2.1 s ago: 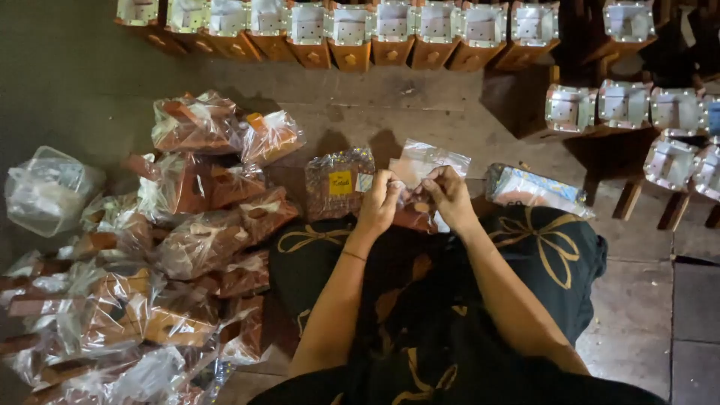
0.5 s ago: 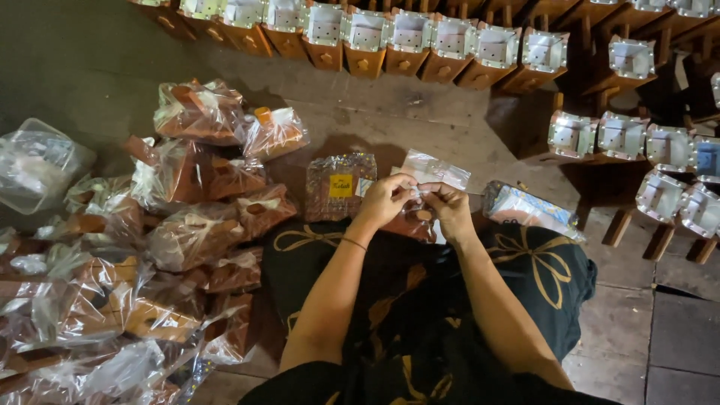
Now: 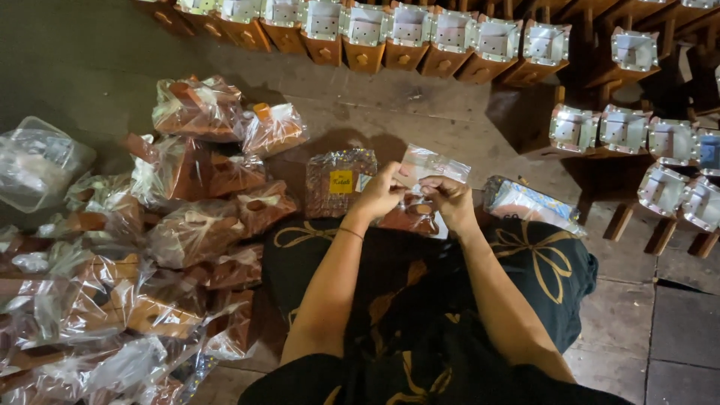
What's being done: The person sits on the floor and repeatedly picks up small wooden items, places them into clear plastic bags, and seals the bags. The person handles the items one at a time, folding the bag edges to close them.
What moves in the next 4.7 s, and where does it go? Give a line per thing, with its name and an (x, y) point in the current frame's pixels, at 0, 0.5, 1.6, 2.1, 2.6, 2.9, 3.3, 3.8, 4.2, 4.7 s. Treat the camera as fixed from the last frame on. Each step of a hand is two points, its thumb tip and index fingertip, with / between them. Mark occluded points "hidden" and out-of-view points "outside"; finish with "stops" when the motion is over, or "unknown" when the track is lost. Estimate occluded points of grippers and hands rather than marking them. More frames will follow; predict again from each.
wooden item wrapped in clear plastic: (413, 217) (409, 215) (427, 216) (388, 204) (192, 346) (135, 365) (170, 315) (212, 311) stops
left hand: (406, 192)/(410, 173) (397, 189)/(410, 181) (413, 212)/(420, 189) (356, 208)/(357, 198) (124, 361)/(152, 362) (92, 395)/(80, 382) (144, 332)/(100, 303) (189, 272)/(146, 268) (373, 261)/(367, 236) (384, 263)/(385, 238)
right hand: (422, 186)/(421, 180) (410, 207)/(412, 193) (448, 203)/(450, 191) (462, 199)/(465, 194) (458, 194)/(461, 193) (459, 199)/(454, 199) (463, 207)/(461, 195) (507, 202)/(507, 192) (443, 181)/(471, 166) (444, 182)/(448, 177)

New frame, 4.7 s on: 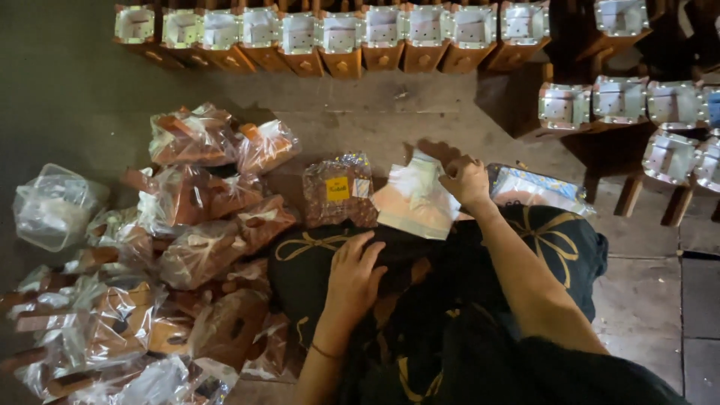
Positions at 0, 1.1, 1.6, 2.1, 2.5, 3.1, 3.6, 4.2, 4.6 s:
clear plastic bag: (422, 189) (458, 251) (516, 201) (508, 236) (508, 212) (541, 218) (492, 222) (455, 196) (407, 226)
left hand: (386, 267)/(382, 242) (469, 251)/(444, 181) (428, 276)/(415, 262) (457, 275)/(465, 238) (365, 257)/(440, 201) (464, 320)/(471, 271) (423, 240)/(405, 242) (407, 217)/(406, 213) (420, 232)/(405, 228)
right hand: (445, 178)/(448, 172) (453, 232)/(466, 224) (597, 169)/(610, 178) (561, 244)/(557, 231) (583, 196)/(612, 164) (619, 231)/(672, 189) (571, 204)/(599, 169) (522, 196)/(547, 169) (421, 251)/(434, 235)

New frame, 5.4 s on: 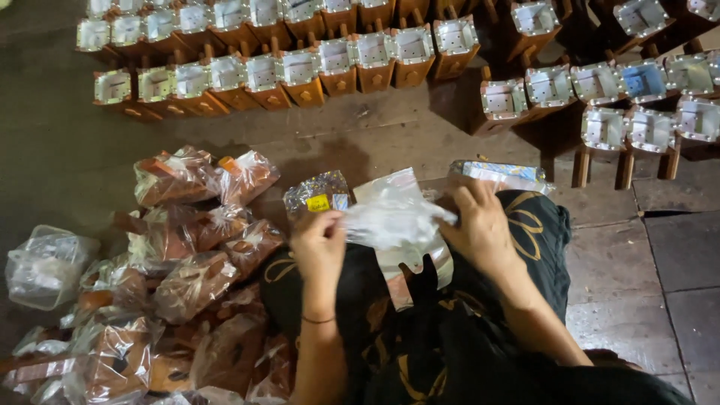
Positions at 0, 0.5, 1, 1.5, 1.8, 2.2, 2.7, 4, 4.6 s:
clear plastic bag: (394, 220) (398, 224) (408, 169) (358, 209) (342, 212) (356, 232) (379, 218) (364, 239) (368, 232)
wooden item with metal top and handle: (499, 105) (499, 105) (499, 105) (499, 101) (485, 120) (439, 179) (440, 186) (364, 242) (372, 233)
left hand: (340, 218)/(342, 210) (352, 217)/(352, 202) (354, 221)/(358, 218) (347, 234)/(353, 237) (340, 232)/(350, 231) (340, 238)/(346, 221) (360, 233)/(353, 202) (348, 250)/(345, 225) (362, 241)/(353, 214)
right hand: (440, 221)/(451, 200) (451, 199)/(440, 203) (458, 206)/(454, 200) (501, 128)/(495, 121) (471, 144)/(478, 136) (440, 168)/(439, 172) (455, 173)/(458, 172) (397, 233)/(400, 237) (383, 221)/(382, 215)

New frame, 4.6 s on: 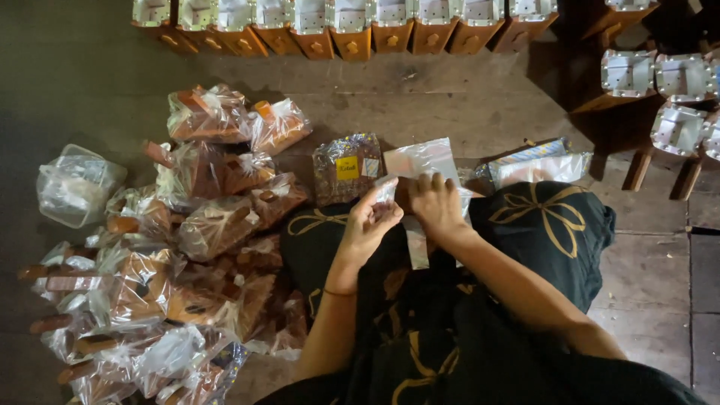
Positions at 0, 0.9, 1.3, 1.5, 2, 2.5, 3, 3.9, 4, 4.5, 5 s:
clear plastic bag: (405, 202) (425, 189) (424, 189) (420, 192) (419, 192) (419, 189) (412, 188) (412, 193) (412, 192) (421, 193) (427, 194)
wooden item with metal top and handle: (412, 205) (423, 193) (423, 195) (420, 198) (420, 198) (419, 196) (415, 195) (412, 196) (412, 195) (421, 197) (428, 198)
left hand: (401, 210)/(395, 181) (392, 185)/(389, 181) (391, 164)/(400, 166) (391, 162)/(391, 158) (402, 171)/(402, 157) (403, 175)/(396, 157) (396, 172)/(399, 157) (370, 186)/(375, 181) (369, 187)/(374, 182) (397, 174)/(401, 178) (411, 166)/(403, 155)
right hand: (419, 194)/(419, 187) (481, 161)/(468, 166) (453, 166)/(449, 173) (434, 174)/(440, 174) (414, 154)/(411, 165) (416, 159)/(415, 159) (415, 190)/(411, 173) (447, 186)/(448, 188) (447, 190)/(447, 192) (438, 166)/(436, 172) (415, 163)/(412, 161)

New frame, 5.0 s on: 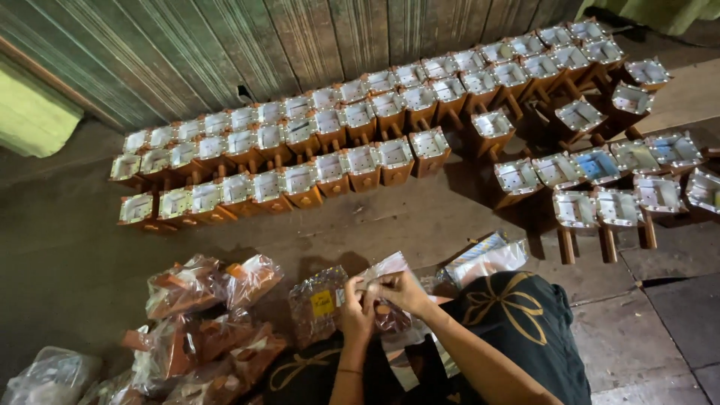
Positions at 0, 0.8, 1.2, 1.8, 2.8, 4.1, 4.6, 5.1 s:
clear plastic bag: (389, 312) (381, 311) (380, 312) (387, 310) (376, 316) outside outside hidden
wooden item with metal top and handle: (389, 316) (381, 316) (380, 317) (388, 313) (373, 319) outside outside hidden
left hand: (369, 290)/(361, 279) (364, 297)/(356, 280) (363, 296)/(366, 283) (369, 299)/(377, 286) (359, 331)/(355, 314) outside (385, 396)/(375, 366) (386, 347)/(375, 322)
right hand: (368, 287)/(367, 286) (374, 294)/(370, 293) (374, 304)/(378, 294) (376, 292)/(377, 293) (416, 290)/(419, 286) (433, 290)/(438, 287) (418, 301)/(426, 288) (411, 277)/(415, 272)

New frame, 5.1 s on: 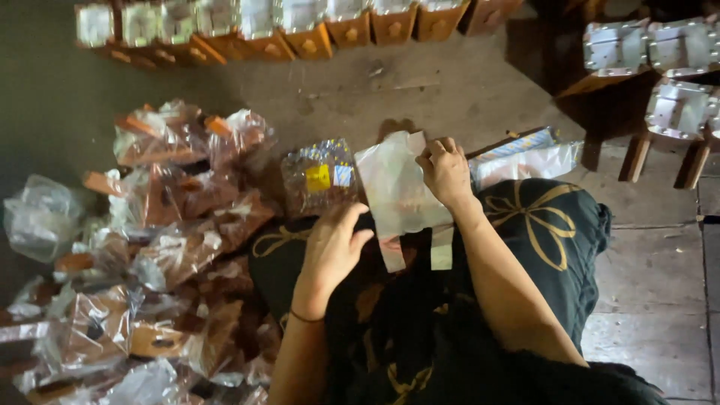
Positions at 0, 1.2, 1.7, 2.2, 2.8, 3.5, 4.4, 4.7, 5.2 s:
clear plastic bag: (399, 182) (435, 198) (433, 197) (491, 188) (448, 202) (419, 182) (385, 188) (384, 186) (388, 203)
left hand: (374, 233)/(366, 205) (443, 236)/(426, 193) (466, 228)/(438, 179) (387, 238)/(381, 240) (359, 232)/(364, 197) (364, 180)/(374, 192) (389, 188)/(393, 188) (398, 192)/(392, 188) (399, 192)/(387, 193)
right hand: (421, 163)/(427, 158) (468, 178)/(488, 129) (458, 212)/(467, 185) (607, 140)/(606, 156) (543, 165)/(544, 158) (490, 147)/(504, 127) (405, 205)/(417, 186) (402, 206)/(414, 182) (404, 203)/(407, 185)

